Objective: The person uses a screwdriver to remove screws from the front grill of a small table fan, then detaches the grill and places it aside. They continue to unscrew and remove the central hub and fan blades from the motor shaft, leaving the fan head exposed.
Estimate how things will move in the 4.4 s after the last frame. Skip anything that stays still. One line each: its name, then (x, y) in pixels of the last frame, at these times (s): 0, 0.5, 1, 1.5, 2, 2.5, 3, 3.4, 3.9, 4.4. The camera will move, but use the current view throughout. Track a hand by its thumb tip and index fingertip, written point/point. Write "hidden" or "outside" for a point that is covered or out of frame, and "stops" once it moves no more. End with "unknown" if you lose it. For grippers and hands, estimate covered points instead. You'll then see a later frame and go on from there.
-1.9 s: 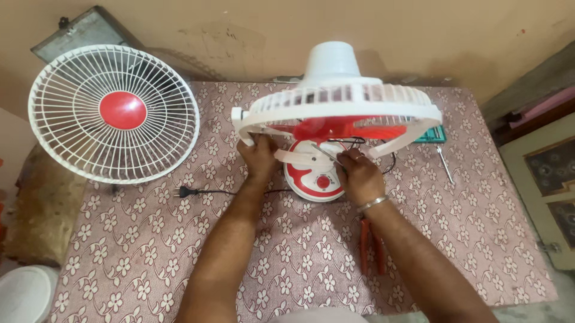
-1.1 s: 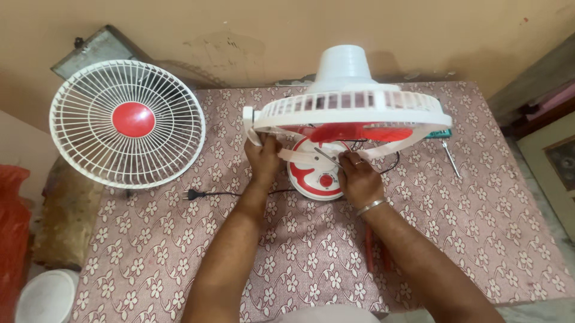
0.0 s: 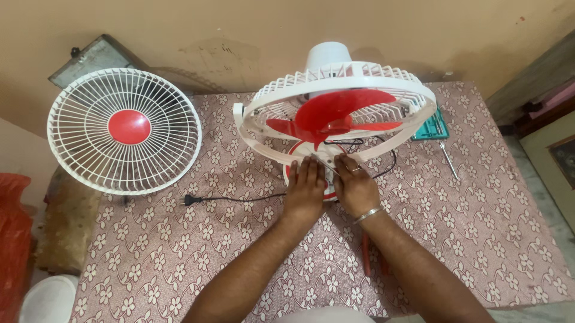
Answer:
white and red table fan: (329, 122) (329, 122) (326, 121) (330, 121) (329, 118) (326, 123) (325, 134) (328, 129) (323, 125) (323, 123)
green-handled screwdriver: (332, 169) (324, 159) (322, 142) (345, 164) (345, 156) (345, 157) (344, 156) (343, 155) (334, 152) (337, 159)
left hand: (329, 201)/(319, 163) (328, 202)/(321, 163) (329, 202)/(319, 169) (332, 205)/(319, 177) (310, 169)/(295, 162) (302, 151)/(292, 157) (301, 143)/(296, 146) (300, 140)/(297, 141) (329, 189)/(311, 147) (326, 203)/(315, 150)
right hand: (336, 175)/(336, 157) (328, 167)/(329, 156) (319, 147)/(325, 144) (340, 168)/(345, 153) (331, 164)/(342, 157) (338, 163)/(341, 154) (337, 155)/(337, 151) (337, 160)/(339, 151) (335, 160)/(338, 148) (344, 169)/(345, 152)

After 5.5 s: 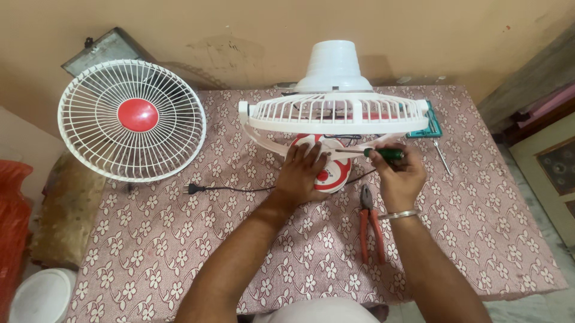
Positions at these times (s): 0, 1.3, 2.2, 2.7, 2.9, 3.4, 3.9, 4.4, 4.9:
green-handled screwdriver: (370, 153) (343, 139) (344, 136) (349, 149) (355, 150) (362, 156) (356, 150) stops
right hand: (373, 153)/(386, 145) (334, 140)/(343, 146) (336, 142)/(340, 142) (335, 146)/(335, 141) (345, 149)/(342, 144) (357, 158)/(369, 149) (353, 152)/(365, 142) (353, 153)/(359, 146) (352, 151)/(356, 144)

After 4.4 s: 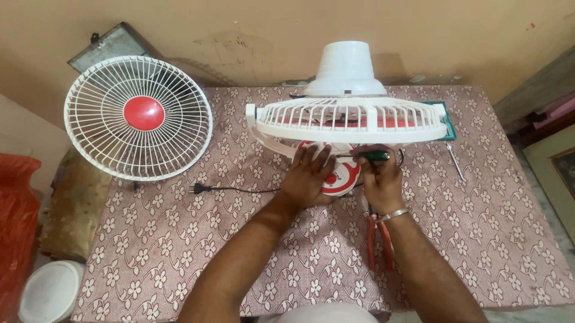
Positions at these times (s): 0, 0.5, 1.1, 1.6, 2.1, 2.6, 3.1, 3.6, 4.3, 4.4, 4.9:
green-handled screwdriver: (365, 155) (365, 155) (354, 150) (355, 148) (355, 149) (349, 145) (363, 145) (353, 142) (358, 142) (362, 146) (350, 154)
right hand: (362, 158)/(369, 151) (361, 157)/(366, 149) (354, 151)/(354, 143) (348, 141)/(356, 139) (347, 149)/(348, 139) (340, 149)/(345, 146) (354, 144)/(350, 145) (355, 147)/(351, 141) (350, 143)/(356, 140) (352, 148)/(356, 142) (346, 158)/(352, 147)

